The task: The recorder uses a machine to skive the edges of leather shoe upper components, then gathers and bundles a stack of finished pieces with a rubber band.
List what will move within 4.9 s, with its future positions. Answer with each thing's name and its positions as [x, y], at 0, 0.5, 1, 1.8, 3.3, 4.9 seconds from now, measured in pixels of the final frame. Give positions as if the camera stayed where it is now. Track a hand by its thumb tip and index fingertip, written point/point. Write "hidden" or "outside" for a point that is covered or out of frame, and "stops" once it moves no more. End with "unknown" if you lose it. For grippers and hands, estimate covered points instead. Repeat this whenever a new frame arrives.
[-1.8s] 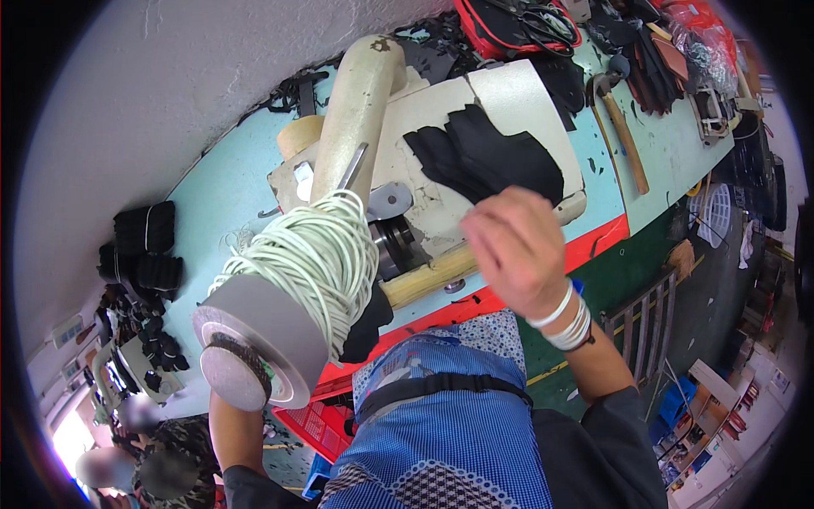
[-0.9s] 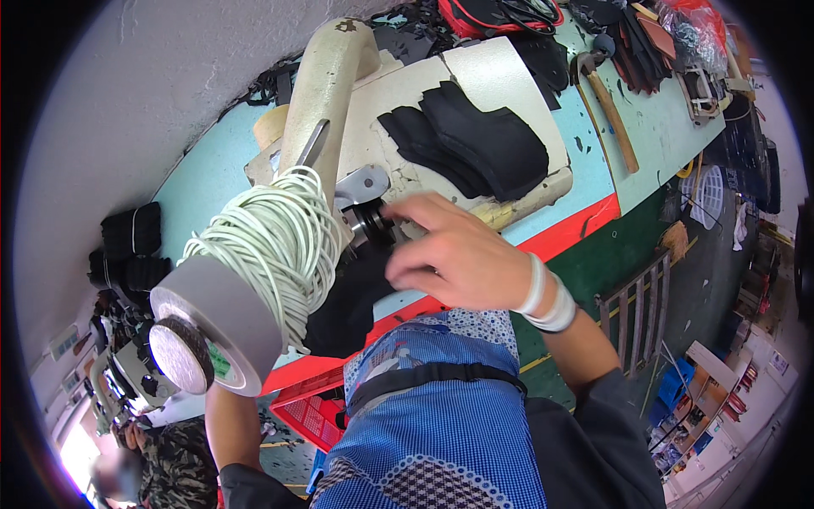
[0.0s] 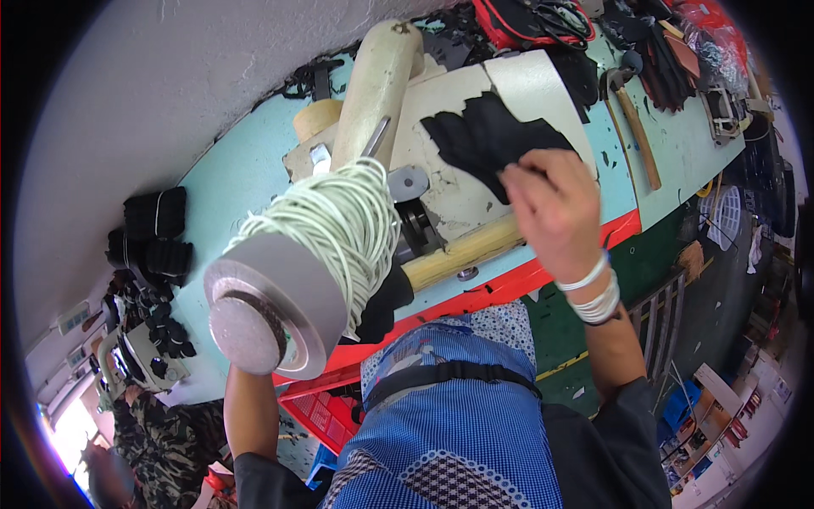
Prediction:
stack of black leather pieces: [496, 143] [496, 143] [496, 143] [506, 163] [574, 104] hidden
stack of black leather shoe uppers: [382, 305] [385, 314] [389, 317] [245, 320] [245, 320] [323, 330]
left hand: [340, 277]/[331, 257] [329, 294]/[323, 280] [332, 302]/[329, 295] [501, 333]/[502, 311] [574, 296]/[553, 271] [336, 328]/[287, 304]
right hand: [520, 187]/[524, 171] [534, 221]/[542, 202] [528, 243]/[535, 222] [520, 188]/[555, 153] [574, 114]/[580, 101] [328, 313]/[336, 295]

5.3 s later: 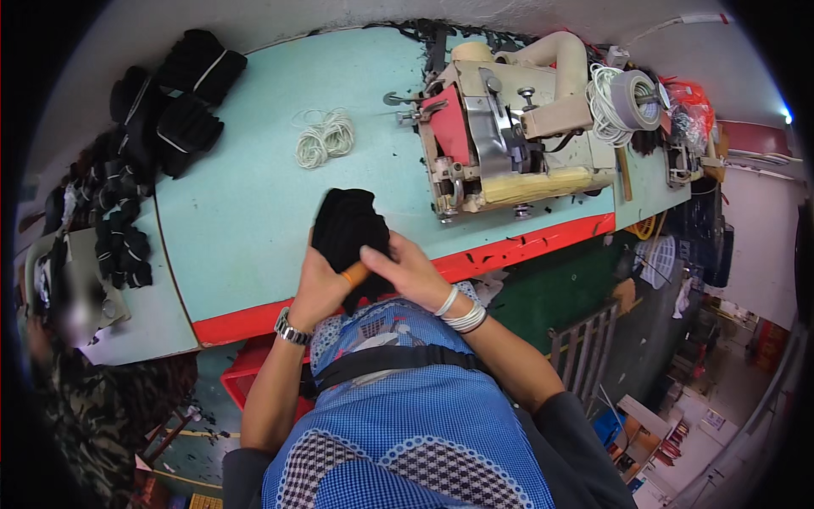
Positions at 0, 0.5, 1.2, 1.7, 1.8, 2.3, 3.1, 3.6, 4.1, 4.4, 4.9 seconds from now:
stack of black leather shoe uppers: [351, 239] [371, 312] [459, 293] [528, 287] [526, 282] [486, 262] [503, 217] [487, 224] [515, 216] [498, 221] [504, 229]
left hand: [376, 266]/[350, 223] [370, 285]/[412, 209] [464, 281]/[471, 219] [588, 298]/[531, 208] [584, 288]/[536, 211] [512, 259]/[497, 195] [511, 199]/[490, 176] [463, 192]/[459, 200] [473, 194]/[469, 198] [465, 183]/[461, 189] [458, 179]/[453, 189]
right hand: [360, 253]/[367, 229] [402, 293]/[350, 276] [448, 356]/[425, 291] [533, 335]/[502, 285] [528, 332]/[497, 284] [492, 325]/[469, 279] [522, 230]/[493, 213] [521, 207]/[495, 218] [552, 210]/[530, 211] [540, 212]/[517, 209] [546, 217]/[525, 212]

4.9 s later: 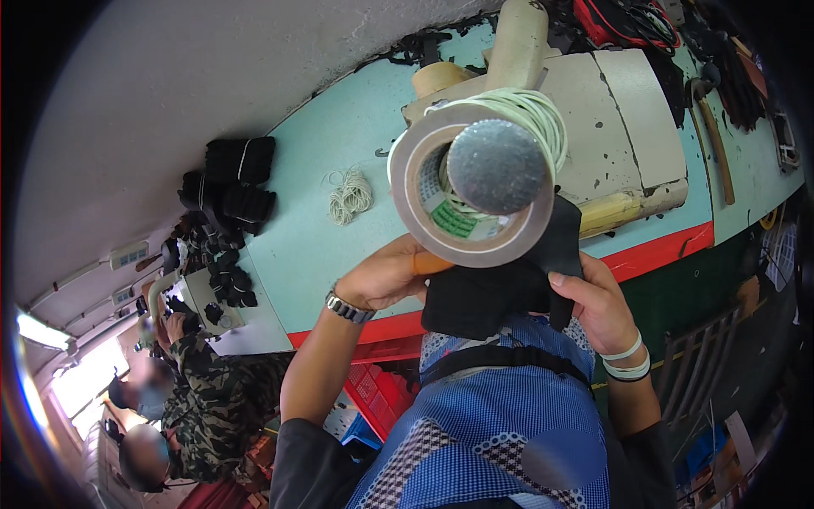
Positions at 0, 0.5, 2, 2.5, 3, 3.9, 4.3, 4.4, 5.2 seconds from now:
stack of black leather shoe uppers: [490, 295] [487, 290] [481, 322] [481, 291] [488, 279] [492, 277] [492, 277] [494, 279] [507, 277]
small stack of black leather pieces: [561, 248] [564, 253] [629, 141] stops
left hand: [452, 234]/[465, 234] [455, 240]/[461, 221] [462, 290]/[474, 282] [454, 269]/[464, 256] [451, 251]/[462, 234] [452, 240]/[457, 231] [452, 257]/[462, 239] [458, 257]/[467, 243] [463, 256]/[464, 243]
right hand: [556, 275]/[537, 263] [558, 281]/[543, 263] [600, 248]/[617, 189] [526, 292]/[504, 269] [535, 274]/[521, 263] [545, 275]/[534, 258] [545, 274]/[536, 256] [547, 276]/[538, 258] [556, 276]/[548, 259]

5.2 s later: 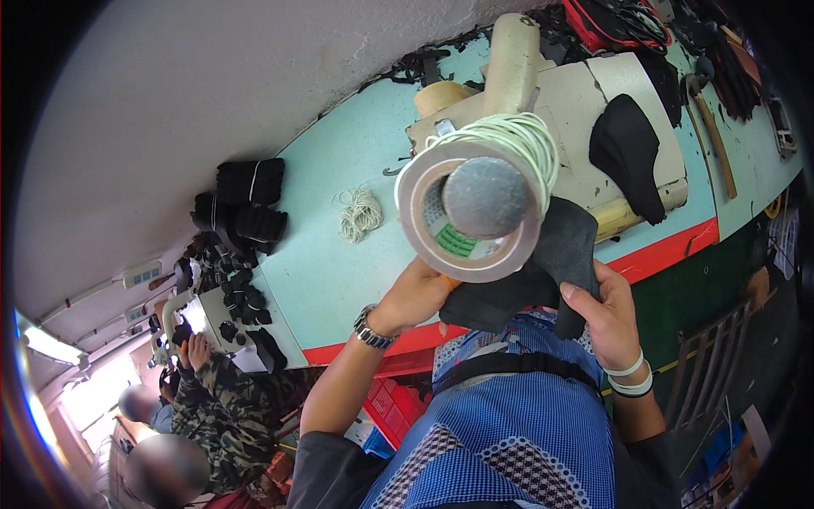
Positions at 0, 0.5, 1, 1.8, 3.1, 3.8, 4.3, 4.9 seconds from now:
stack of black leather shoe uppers: [515, 288] [532, 265] [555, 243] [610, 152] [684, 164] [479, 389] [467, 347] [536, 343]
left hand: [472, 270]/[473, 257] [464, 267]/[469, 261] [470, 252]/[472, 265] [550, 318]/[552, 306] [669, 224]/[642, 170] [459, 399]/[474, 285] [454, 364]/[437, 295] [509, 358]/[522, 309]
right hand: [562, 284]/[554, 268] [567, 284]/[558, 266] [574, 277]/[571, 257] [597, 201]/[629, 179] [702, 197]/[674, 150] [499, 390]/[476, 345] [472, 354]/[466, 321] [538, 313]/[538, 293]

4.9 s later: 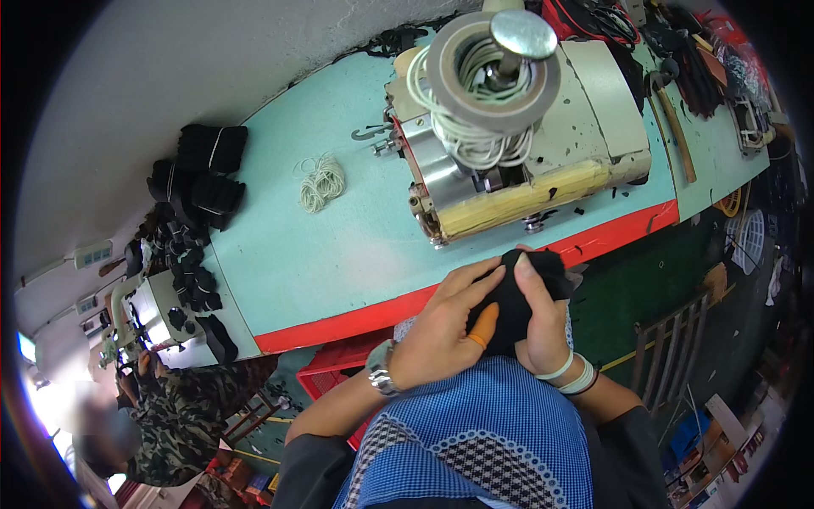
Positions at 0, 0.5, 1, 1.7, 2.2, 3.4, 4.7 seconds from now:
stack of black leather shoe uppers: [515, 303] [524, 277] [509, 323] [440, 268] [444, 271] [399, 271] [390, 286]
left hand: [486, 320]/[499, 267] [507, 291]/[507, 256] [488, 331]/[496, 306] [434, 219]/[438, 221] [461, 202]/[475, 181] [435, 235]/[442, 195] [424, 251]/[428, 204]
right hand: [516, 269]/[512, 254] [525, 254]/[537, 227] [526, 319]/[520, 276] [540, 193]/[541, 178] [563, 170]/[558, 153] [585, 213]/[580, 203] [577, 188]/[574, 180]

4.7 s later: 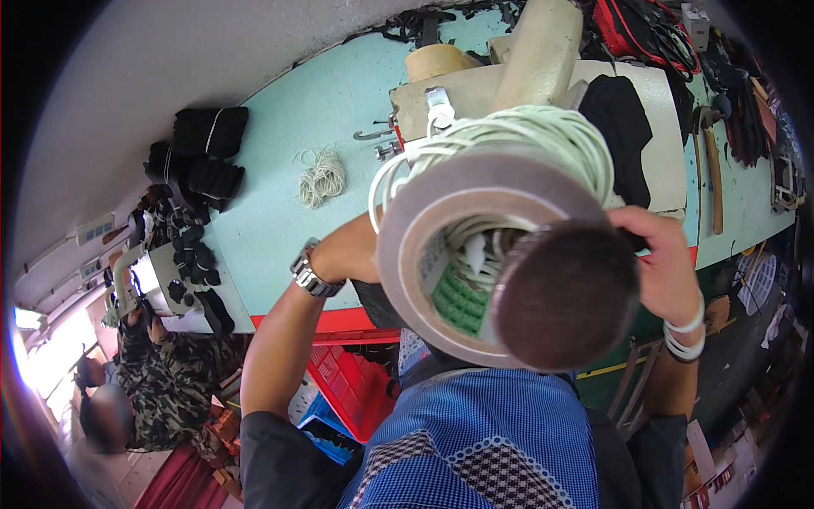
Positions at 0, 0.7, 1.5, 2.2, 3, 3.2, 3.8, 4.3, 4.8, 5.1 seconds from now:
stack of black leather shoe uppers: [379, 305] [360, 305] [522, 360] [433, 306] [517, 281] [533, 276] [392, 293] hidden hidden hidden
left hand: [417, 275]/[430, 219] [412, 283]/[430, 212] [487, 358]/[502, 332] [427, 255]/[436, 249] [409, 265]/[422, 230] [404, 259]/[412, 235] [428, 270]/[456, 224] [381, 263]/[393, 237] [399, 250]/[403, 229] [426, 250]/[439, 210]
right hand: [595, 245]/[594, 235] [627, 204]/[634, 181] [551, 336]/[522, 314] [538, 201]/[555, 200] [539, 230]/[552, 211] [567, 270]/[568, 241] [605, 285]/[601, 274] [632, 208]/[639, 192] [565, 290]/[561, 279] [583, 278]/[580, 258]

